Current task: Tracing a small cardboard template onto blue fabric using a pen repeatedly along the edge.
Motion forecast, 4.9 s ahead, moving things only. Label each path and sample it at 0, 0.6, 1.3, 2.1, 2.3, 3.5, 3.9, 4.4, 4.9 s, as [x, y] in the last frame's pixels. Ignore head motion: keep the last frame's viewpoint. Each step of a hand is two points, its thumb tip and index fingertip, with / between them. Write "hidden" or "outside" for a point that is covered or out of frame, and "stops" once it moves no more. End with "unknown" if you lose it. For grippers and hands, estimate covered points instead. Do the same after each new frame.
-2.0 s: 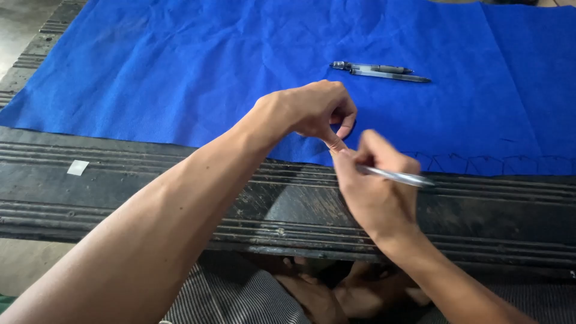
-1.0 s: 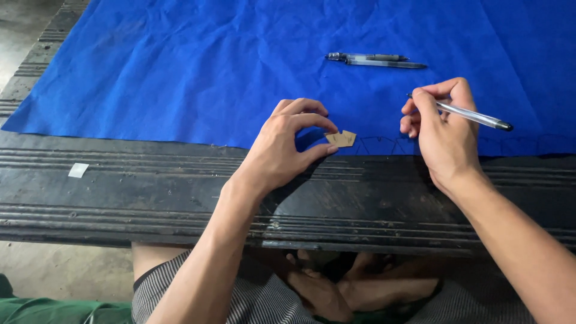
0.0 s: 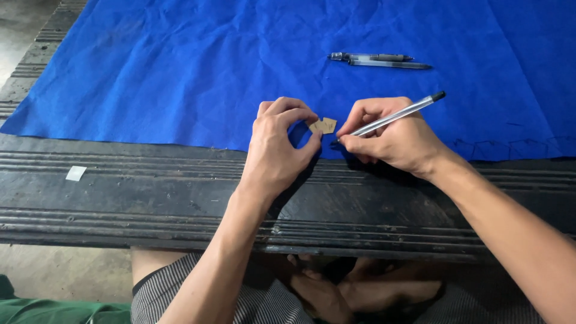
right hand: [338, 145]/[340, 136] [340, 145]/[343, 140] [342, 147]/[348, 141] [338, 144]/[345, 140] [337, 148]/[345, 141] [341, 145]/[348, 141] [339, 146]/[348, 143] [335, 148]/[348, 145] [341, 141]/[351, 140]

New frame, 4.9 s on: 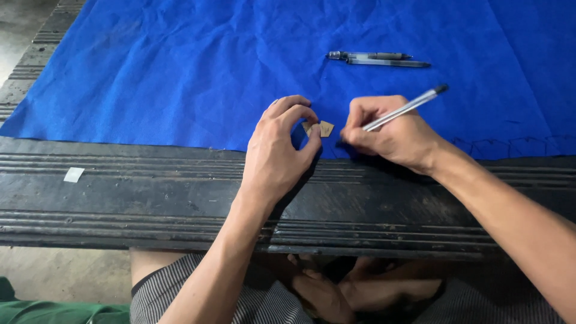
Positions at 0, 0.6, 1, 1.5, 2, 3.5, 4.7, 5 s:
silver pen with black end cap: [394, 114] [388, 120] [389, 119] [386, 122] [393, 115] [391, 124] [400, 154] [405, 155]
right hand: [340, 140]/[350, 139] [336, 139]/[342, 132] [333, 139]/[343, 135] [333, 140]/[342, 136] [335, 138]/[345, 133] [331, 142]/[344, 138] [353, 141]/[354, 135] [360, 141]/[359, 136]

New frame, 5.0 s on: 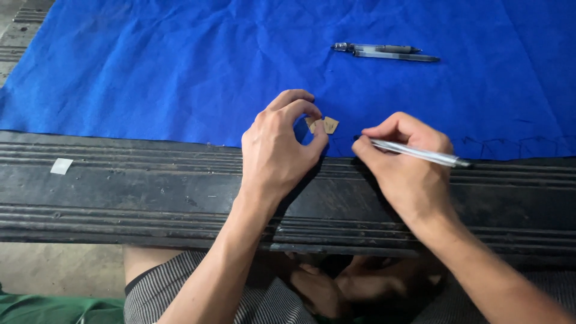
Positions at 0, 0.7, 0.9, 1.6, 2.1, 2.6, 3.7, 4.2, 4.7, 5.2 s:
silver pen with black end cap: [413, 151] [417, 139] [419, 139] [417, 140] [410, 152] [391, 167] [387, 170] [387, 173] stops
left hand: [322, 126]/[318, 122] [320, 123]/[318, 121] [319, 123]/[319, 120] [320, 125]/[318, 121] [321, 123]/[320, 121] [319, 121]/[320, 122] [320, 122]/[319, 121] [327, 125]/[322, 111] stops
right hand: [366, 137]/[365, 131] [355, 136]/[366, 134] [356, 138]/[366, 137] [354, 134]/[365, 137] [356, 137]/[361, 137] [344, 144]/[353, 154] [347, 142]/[357, 155] [350, 144]/[359, 156] [353, 143]/[365, 160] [356, 143]/[368, 161]

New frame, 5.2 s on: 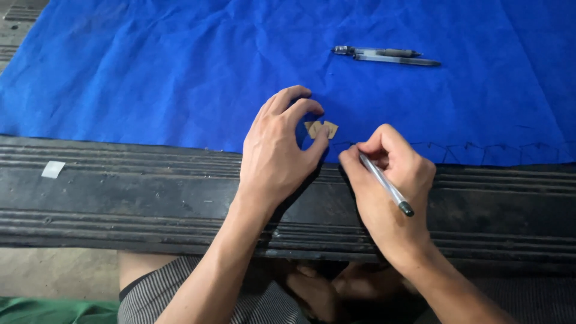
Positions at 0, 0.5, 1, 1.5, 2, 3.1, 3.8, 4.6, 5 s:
silver pen with black end cap: [383, 182] [382, 182] [436, 182] [447, 151] [442, 153] [442, 154] stops
right hand: [356, 148]/[367, 166] [356, 149]/[370, 166] [398, 139]/[407, 145] [380, 152]/[386, 146] [376, 154]/[383, 150] [376, 152]/[390, 155] [378, 156]/[392, 158] stops

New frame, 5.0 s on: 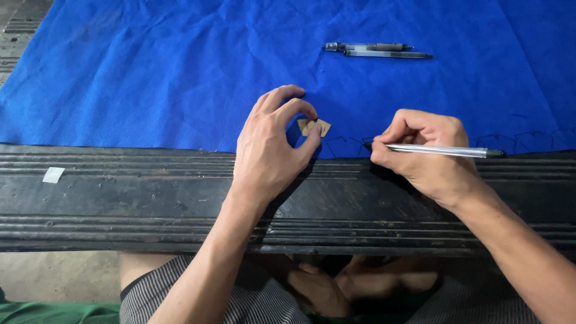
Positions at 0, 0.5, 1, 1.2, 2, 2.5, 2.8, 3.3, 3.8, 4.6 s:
silver pen with black end cap: [434, 149] [434, 150] [428, 145] [417, 137] [417, 141] stops
right hand: [368, 149]/[386, 150] [369, 147]/[388, 151] [362, 143]/[377, 147] [355, 140]/[368, 143] [353, 146]/[370, 146] [354, 141]/[372, 147] [354, 140]/[371, 144] [355, 141]/[372, 144] [357, 139]/[374, 144] [353, 140]/[368, 143]

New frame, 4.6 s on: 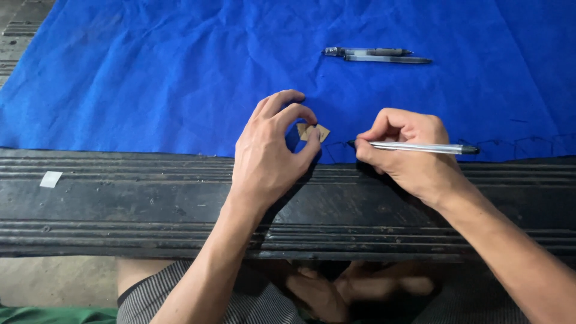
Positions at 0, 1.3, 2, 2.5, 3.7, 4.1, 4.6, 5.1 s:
silver pen with black end cap: [414, 147] [413, 134] [426, 132] [437, 131] [413, 138] [412, 140] [403, 143] [392, 149]
small cardboard template: [313, 132] [324, 134] [327, 131] [323, 139] [328, 141] [330, 146] [332, 148] [337, 148]
left hand: [321, 130]/[314, 125] [328, 131]/[326, 122] [331, 131]/[330, 128] [334, 138]/[325, 137] [336, 143]/[331, 145] [340, 147]/[336, 144] [338, 156]/[338, 147] [340, 156]/[343, 146]
right hand: [353, 145]/[368, 148] [371, 122]/[361, 94] [388, 123]/[377, 95] [394, 124]/[382, 96] [373, 135]/[368, 97] [372, 135]/[366, 100] [366, 132]/[361, 99] [356, 136]/[349, 111]

